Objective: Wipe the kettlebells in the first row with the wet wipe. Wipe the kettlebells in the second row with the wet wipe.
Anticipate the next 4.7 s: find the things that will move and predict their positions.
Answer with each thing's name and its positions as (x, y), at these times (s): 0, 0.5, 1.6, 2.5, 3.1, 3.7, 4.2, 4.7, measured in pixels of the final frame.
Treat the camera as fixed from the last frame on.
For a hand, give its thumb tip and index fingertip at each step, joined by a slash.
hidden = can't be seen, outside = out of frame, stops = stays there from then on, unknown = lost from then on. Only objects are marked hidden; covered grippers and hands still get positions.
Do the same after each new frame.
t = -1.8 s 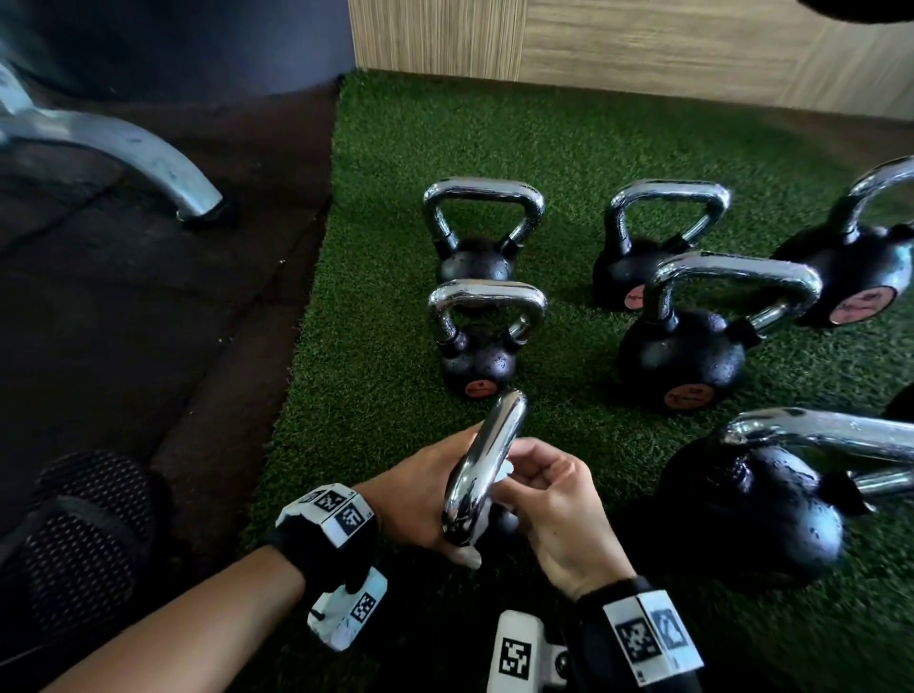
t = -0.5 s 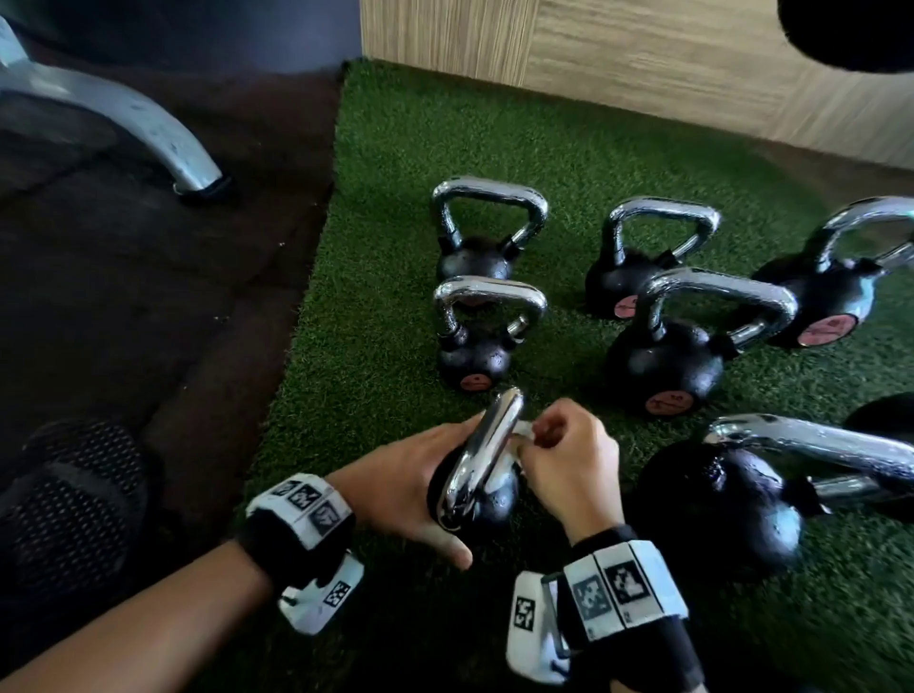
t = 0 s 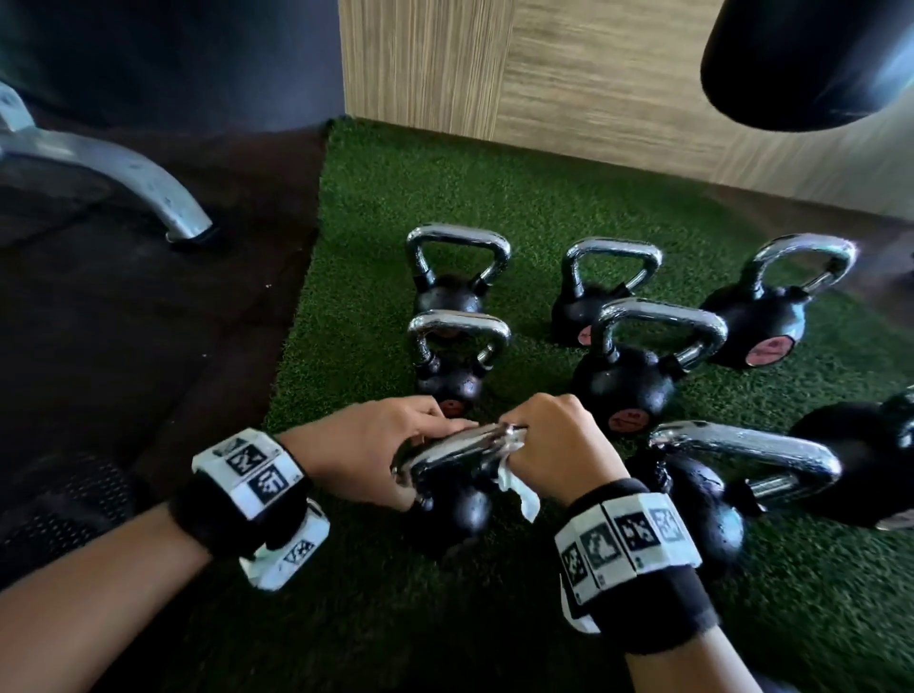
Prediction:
white wet wipe: (516, 479) (544, 437) (479, 306) (505, 334) (512, 363) (507, 303) (452, 269) (471, 314)
left hand: (429, 500)/(483, 425) (412, 404)/(425, 401) (454, 385)/(440, 376) (454, 372)/(457, 347) (450, 370)/(453, 353) (398, 316)/(405, 321) (448, 244)/(459, 266) (480, 312)/(478, 300)
right hand: (516, 449)/(510, 450) (546, 423)/(525, 422) (482, 297)/(473, 279) (516, 319)/(514, 333) (522, 348)/(510, 354) (505, 299)/(504, 290) (448, 264)/(458, 247) (478, 380)/(494, 381)

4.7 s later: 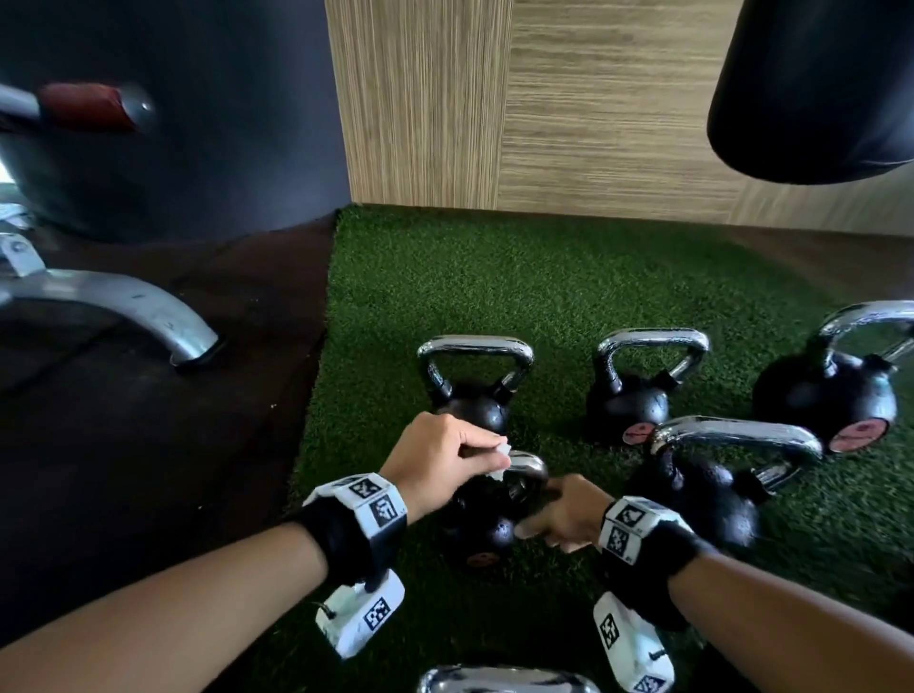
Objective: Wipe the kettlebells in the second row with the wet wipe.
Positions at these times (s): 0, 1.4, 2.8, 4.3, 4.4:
white wet wipe: (498, 459) (434, 508) (459, 435) (461, 537) (454, 526)
small black kettlebell with chrome handle: (487, 513) (485, 507) (473, 492) stops
left hand: (509, 458)/(505, 438) (442, 507)/(448, 515) (460, 434)/(456, 421) (465, 542)/(470, 522) (456, 524)/(458, 510)
right hand: (514, 522)/(532, 516) (496, 512)/(509, 479) (488, 507)/(479, 505) stops

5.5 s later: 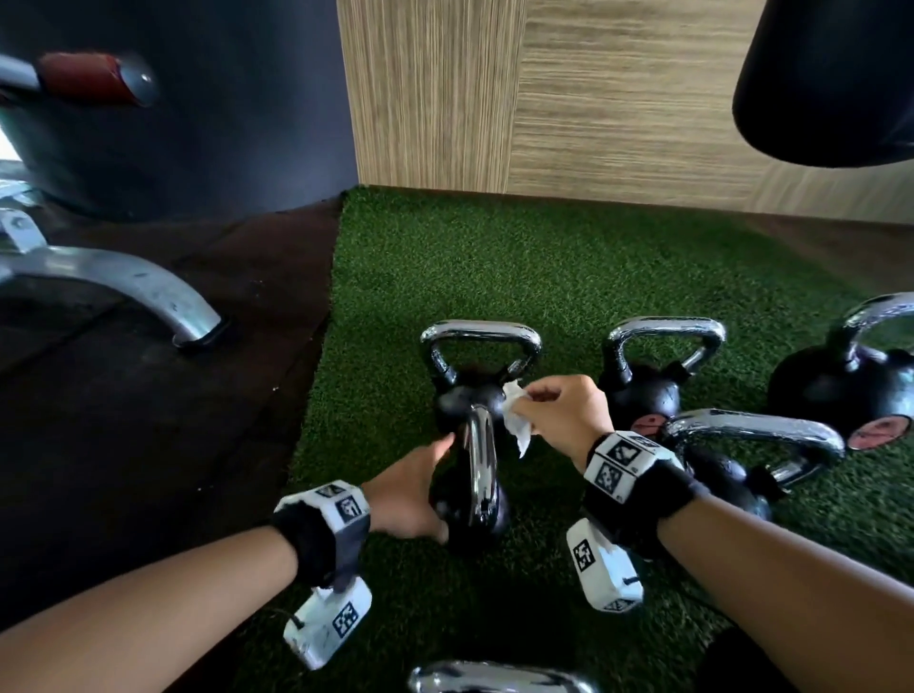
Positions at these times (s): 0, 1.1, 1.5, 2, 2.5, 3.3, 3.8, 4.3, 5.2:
white wet wipe: (517, 414) (482, 415) (464, 421) (446, 480) (457, 515) (473, 517) (459, 462) (482, 445) (495, 444)
small black kettlebell with chrome handle: (476, 486) (468, 480) (462, 477) (456, 472) (448, 471) (464, 482) stops
left hand: (454, 532)/(454, 434) (482, 524)/(474, 449) (478, 515)/(476, 458) (475, 504)/(491, 480) (477, 522)/(477, 518) (479, 533)/(488, 523) (472, 532)/(471, 483) (475, 531)/(474, 458) (486, 527)/(456, 418)
right hand: (508, 404)/(514, 403) (482, 419)/(478, 403) (466, 428)/(471, 411) (448, 492)/(457, 466) (452, 509)/(452, 490) (461, 504)/(448, 493) (460, 464)/(456, 454) (475, 446)/(481, 445) (496, 437)/(499, 416)

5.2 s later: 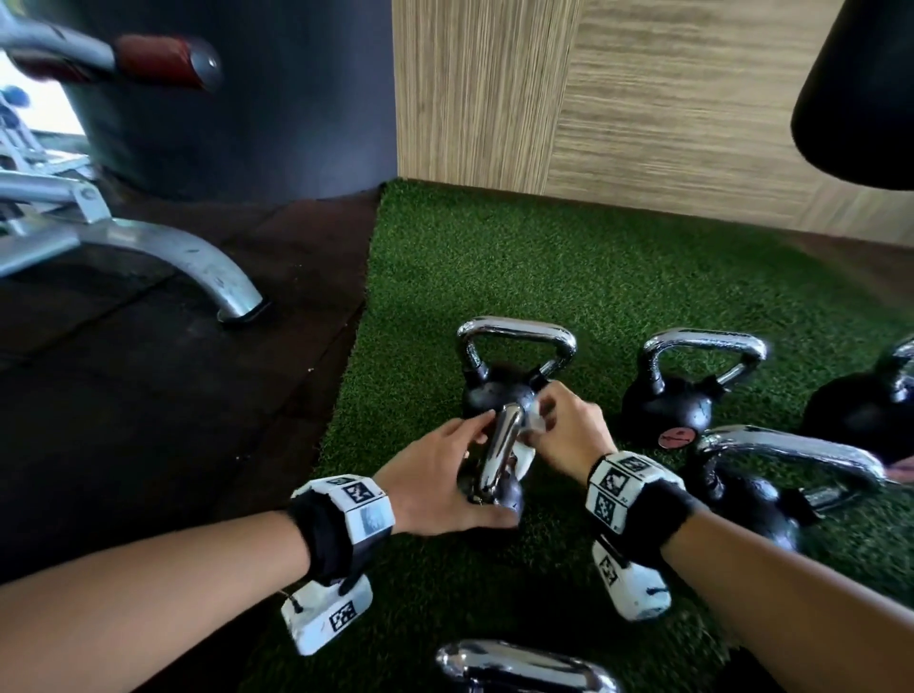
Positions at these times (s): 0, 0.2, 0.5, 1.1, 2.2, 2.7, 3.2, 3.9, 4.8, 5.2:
white wet wipe: (527, 440) (527, 444) (559, 486) (615, 370) (534, 321) (547, 332) (576, 357) (579, 396) (495, 293) (495, 319)
small black kettlebell with chrome handle: (496, 470) (498, 476) (498, 486) (509, 484) stops
left hand: (518, 518)/(492, 411) (500, 498)/(522, 435) (468, 462)/(528, 423) (444, 401)/(450, 396) (513, 392)/(508, 371) (511, 392)/(507, 371) (511, 386)/(509, 362) (475, 394)/(466, 391) (497, 283)/(502, 274) (503, 311)/(508, 300)
right hand: (529, 433)/(532, 414) (526, 427)/(513, 433) (560, 461)/(560, 458) (613, 367)/(599, 351) (530, 319)/(526, 299) (546, 320)/(537, 316) (578, 347)/(571, 341) (581, 393)/(577, 385) (557, 318)/(571, 281) (525, 383)/(535, 366)

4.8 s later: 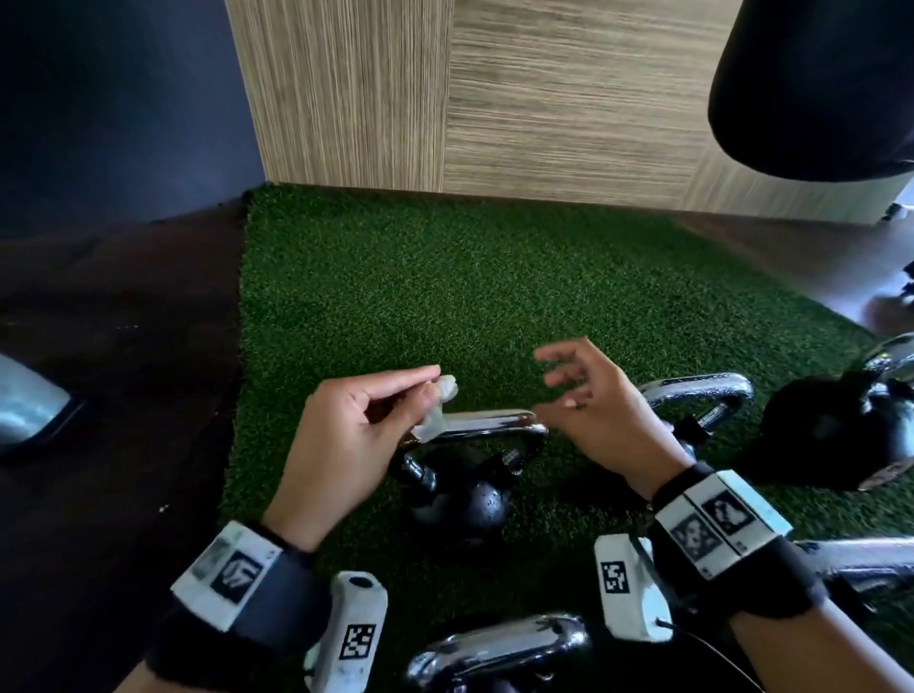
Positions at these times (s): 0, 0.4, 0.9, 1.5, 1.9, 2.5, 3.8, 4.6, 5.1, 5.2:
white wet wipe: (436, 407) (438, 431) (390, 452) (400, 500) (408, 480) (456, 428) (461, 444) (449, 528) (455, 406) (458, 402)
left hand: (437, 393)/(441, 371) (448, 418)/(452, 398) (384, 445)/(388, 419) (394, 486)/(393, 469) (411, 454)/(402, 444) (456, 433)/(455, 410) (464, 447)/(465, 427) (459, 530)/(466, 509) (447, 397)/(442, 396) (448, 389)/(450, 395)
right hand: (525, 413)/(534, 356) (487, 492)/(492, 455) (492, 489)/(496, 453) (493, 487)/(497, 456) (516, 518)/(519, 487) (477, 489)/(476, 461) (475, 485)/(474, 465) (471, 492)/(473, 466) (462, 422)/(455, 361) (464, 413)/(462, 357)

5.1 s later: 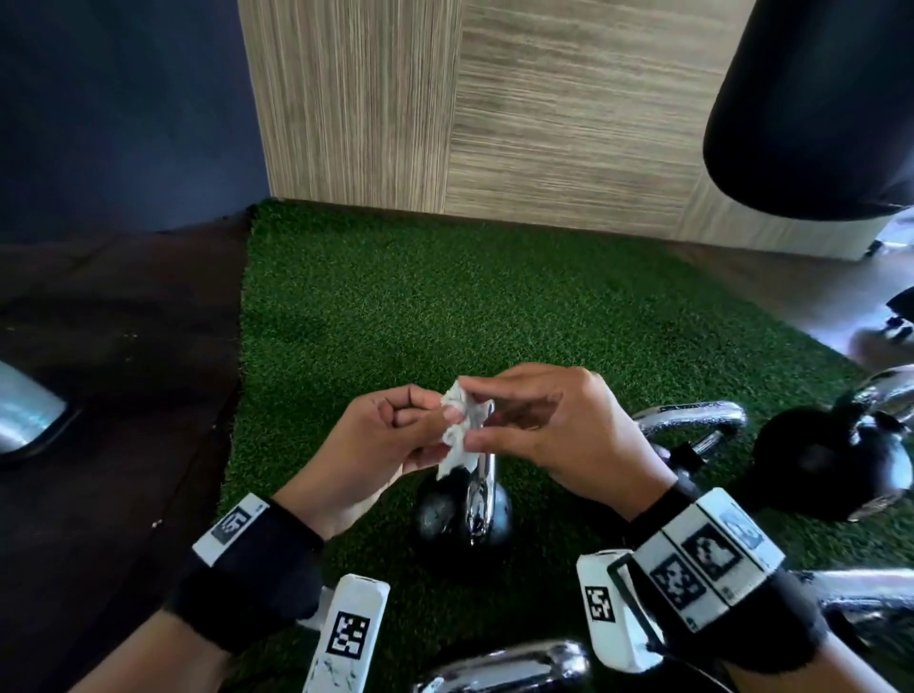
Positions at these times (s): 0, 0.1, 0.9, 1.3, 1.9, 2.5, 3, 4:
white wet wipe: (461, 427) (465, 423) (506, 452) (503, 441) (485, 411) (455, 419) (468, 446) (466, 511)
small black kettlebell with chrome handle: (470, 493) (470, 493) (478, 490) (476, 486) (467, 471) (473, 467) (467, 461) (466, 485)
left hand: (454, 418)/(449, 417) (455, 410)/(457, 416) (491, 556)/(476, 449) (485, 558)/(490, 455) (481, 542)/(483, 463) (479, 512)/(483, 460) (481, 507)/(498, 451) (464, 564)/(478, 463)
right hand: (469, 443)/(463, 383) (470, 434)/(469, 379) (495, 451)/(505, 439) (499, 428)/(500, 427) (494, 415)/(491, 390) (461, 417)/(458, 399) (466, 451)/(471, 435) (458, 503)/(450, 500)

